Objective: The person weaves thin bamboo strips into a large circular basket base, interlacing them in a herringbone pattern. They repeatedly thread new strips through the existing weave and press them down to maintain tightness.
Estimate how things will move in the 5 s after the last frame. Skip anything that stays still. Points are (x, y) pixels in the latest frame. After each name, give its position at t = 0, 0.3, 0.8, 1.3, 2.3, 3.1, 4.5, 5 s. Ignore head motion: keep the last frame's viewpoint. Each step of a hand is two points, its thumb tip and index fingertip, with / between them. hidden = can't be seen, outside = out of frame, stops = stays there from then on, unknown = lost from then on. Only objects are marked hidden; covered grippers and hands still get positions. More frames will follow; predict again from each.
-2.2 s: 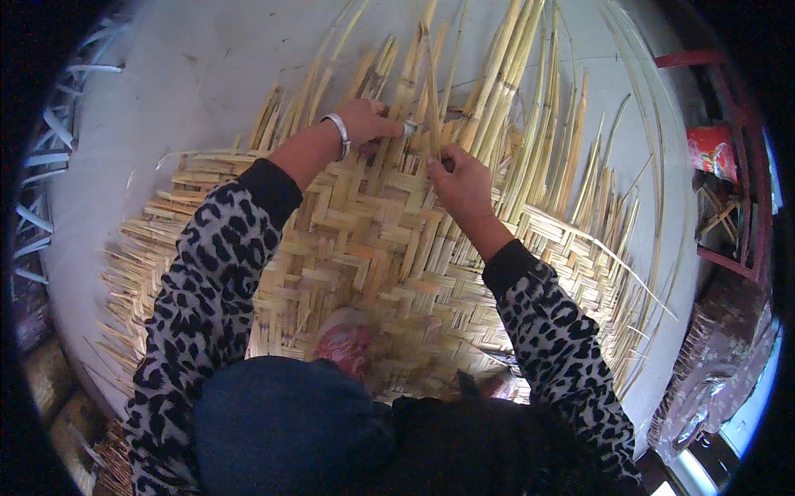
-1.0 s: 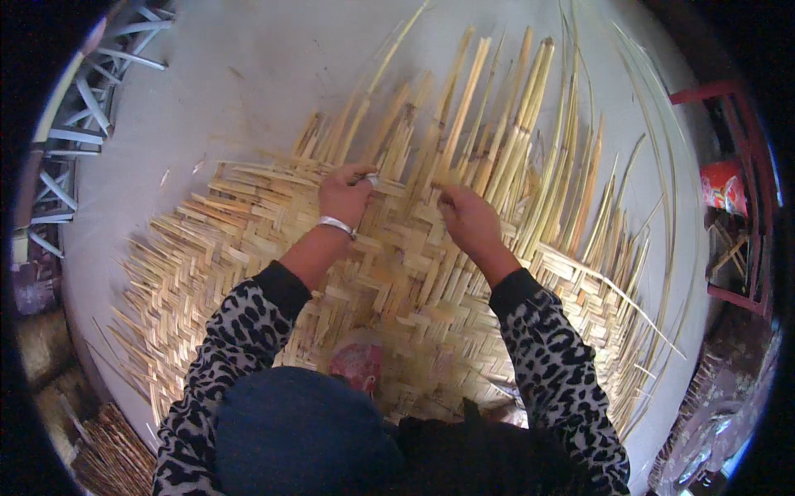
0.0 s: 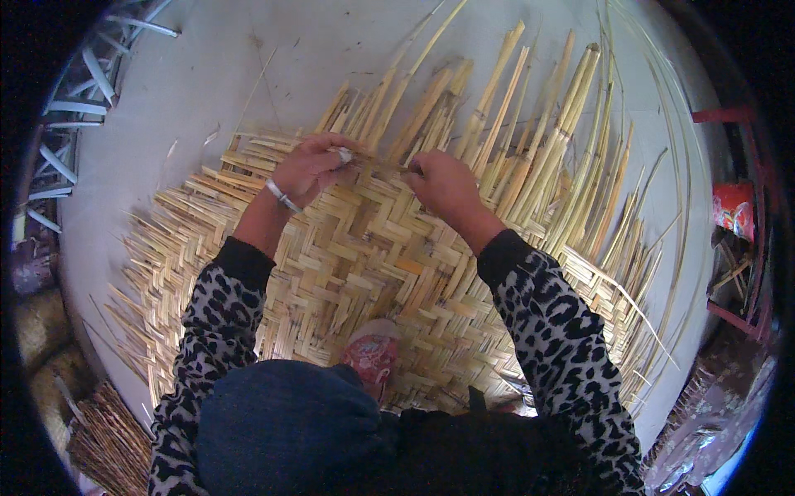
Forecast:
black-handled scissors: (513, 378) (513, 378) (513, 378) hidden hidden hidden (526, 388) (557, 382)
short flat bamboo strip: (354, 154) (402, 137) (424, 133) (426, 149) (329, 131) (354, 164) hidden hidden
long pale bamboo strip: (584, 260) (584, 260) (584, 260) (584, 260) (584, 260) (584, 260) (584, 260) (609, 271)
left hand: (342, 154)/(354, 142) (369, 143)/(381, 137) (404, 143)/(398, 141) (405, 153)/(401, 153) (368, 153)/(370, 139) (377, 204)/(370, 171) (365, 217)/(363, 190) (589, 273)/(598, 256)
right hand: (408, 176)/(416, 172) (414, 168)/(425, 167) (422, 166)/(434, 167) (424, 165)/(428, 168) (425, 184)/(420, 169) (423, 196)/(436, 198) (538, 398)/(543, 387) (546, 391)/(555, 382)

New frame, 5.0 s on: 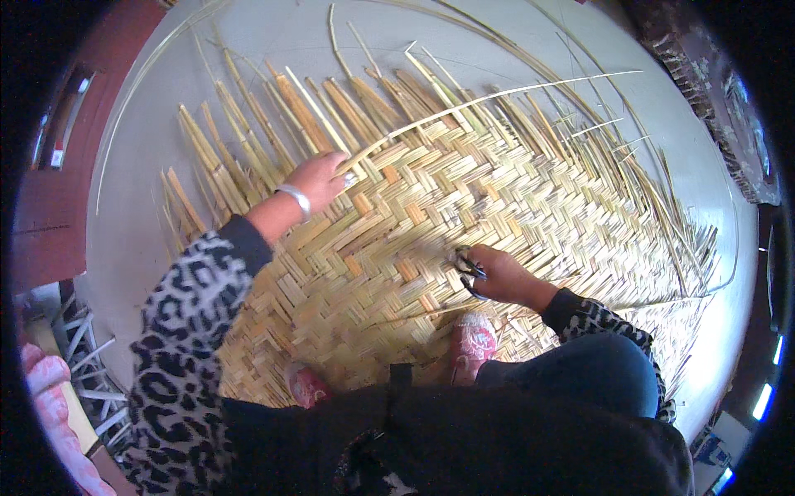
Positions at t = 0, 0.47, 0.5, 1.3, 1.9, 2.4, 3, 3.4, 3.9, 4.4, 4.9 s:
black-handled scissors: (465, 264) (501, 170) (503, 167) (482, 136) (477, 178) (446, 242) stops
long pale bamboo strip: (397, 133) (444, 120) (445, 119) (436, 118) (408, 130) (293, 116) (301, 171) (303, 163) (333, 112) (388, 140) (374, 134)
left hand: (346, 177)/(343, 156) (395, 141)/(387, 142) (395, 141)/(387, 142) (393, 135)/(383, 141) (349, 171)/(335, 166) (309, 178)/(300, 187) (305, 180)/(301, 189) (307, 178)/(298, 180) (317, 182)/(314, 174) (306, 188)/(302, 174) (325, 218)/(319, 196)
right hand: (473, 280)/(472, 263) (498, 174)/(499, 195) (501, 169)/(500, 192) (477, 130)/(480, 157) (471, 190)/(494, 189) (350, 151)/(345, 140) (316, 148)/(323, 140) (309, 154)/(318, 143) (308, 141)/(307, 136) (372, 154)/(370, 145) (371, 133)/(356, 123)

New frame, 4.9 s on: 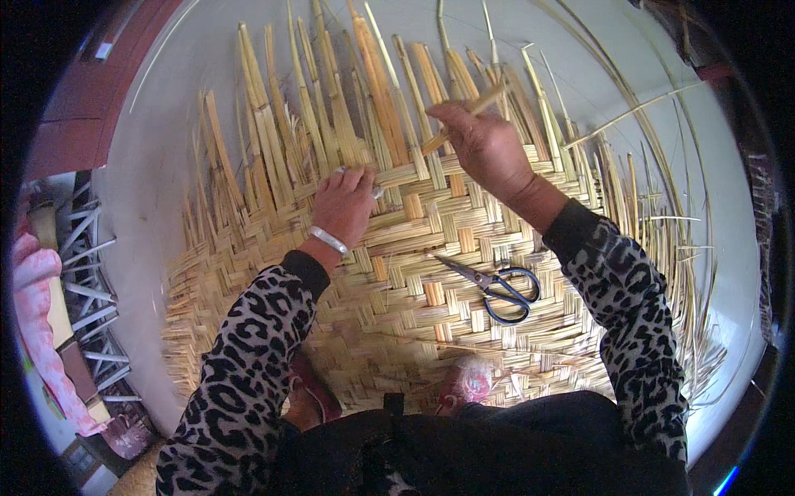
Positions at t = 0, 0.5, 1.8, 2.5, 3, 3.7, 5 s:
long pale bamboo strip: (453, 129) (482, 143) (429, 100) (476, 131) (479, 149) (477, 154) (498, 106)
left hand: (367, 200)/(368, 175) (440, 157)/(445, 139) (433, 131)/(427, 142) (438, 141)/(437, 146) (425, 175)/(428, 157) (428, 155)/(426, 152) (504, 122)/(493, 121)
right hand: (453, 132)/(441, 115) (485, 138)/(481, 128) (452, 124)/(466, 122) (489, 112)/(488, 110) (498, 147)/(504, 145) (506, 145)/(508, 140) (516, 108)/(502, 106)

